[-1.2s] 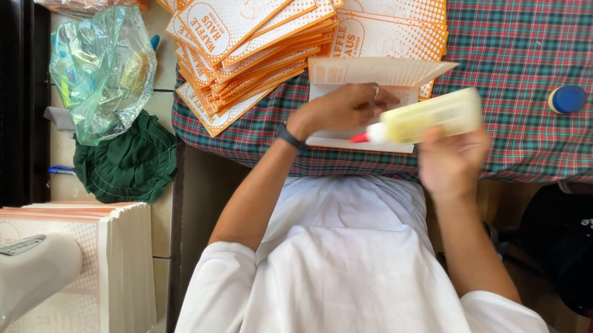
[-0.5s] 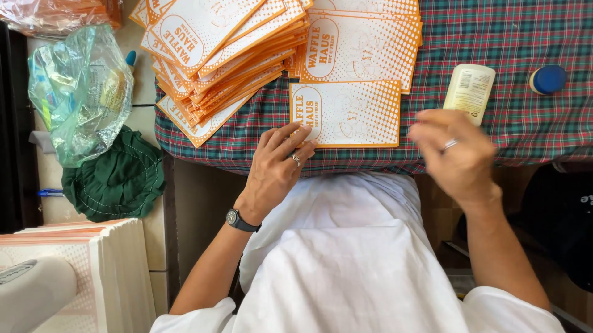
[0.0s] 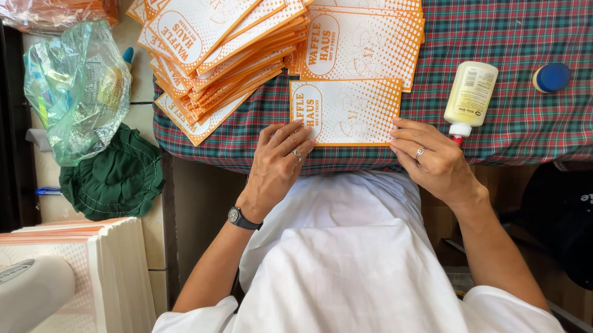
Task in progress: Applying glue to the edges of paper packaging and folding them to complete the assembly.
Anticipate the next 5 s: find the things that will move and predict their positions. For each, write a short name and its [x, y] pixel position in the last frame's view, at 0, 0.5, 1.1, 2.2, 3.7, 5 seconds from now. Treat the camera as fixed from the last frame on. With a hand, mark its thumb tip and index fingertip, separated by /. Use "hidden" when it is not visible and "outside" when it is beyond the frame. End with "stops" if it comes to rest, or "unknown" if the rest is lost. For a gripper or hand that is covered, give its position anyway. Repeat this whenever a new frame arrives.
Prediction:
yellow glue bottle with red nozzle: [471, 96] [471, 96] [471, 96] [471, 96] [471, 96] [492, 82]
orange and white waffle paper sleeve: [346, 112] [345, 113] [344, 113] [345, 114] [353, 104] [363, 25]
orange and white waffle paper sleeve: hidden hidden hidden hidden [349, 139] [348, 85]
left hand: [305, 140]/[313, 135] [312, 150]/[316, 143] [339, 140]/[314, 137] [344, 145]/[286, 79] [336, 109]/[336, 105] [386, 122]/[376, 96]
right hand: [391, 140]/[389, 142] [389, 135]/[388, 137] [392, 144]/[386, 86] [399, 153]/[391, 86] [444, 126]/[418, 121] [481, 93]/[496, 71]

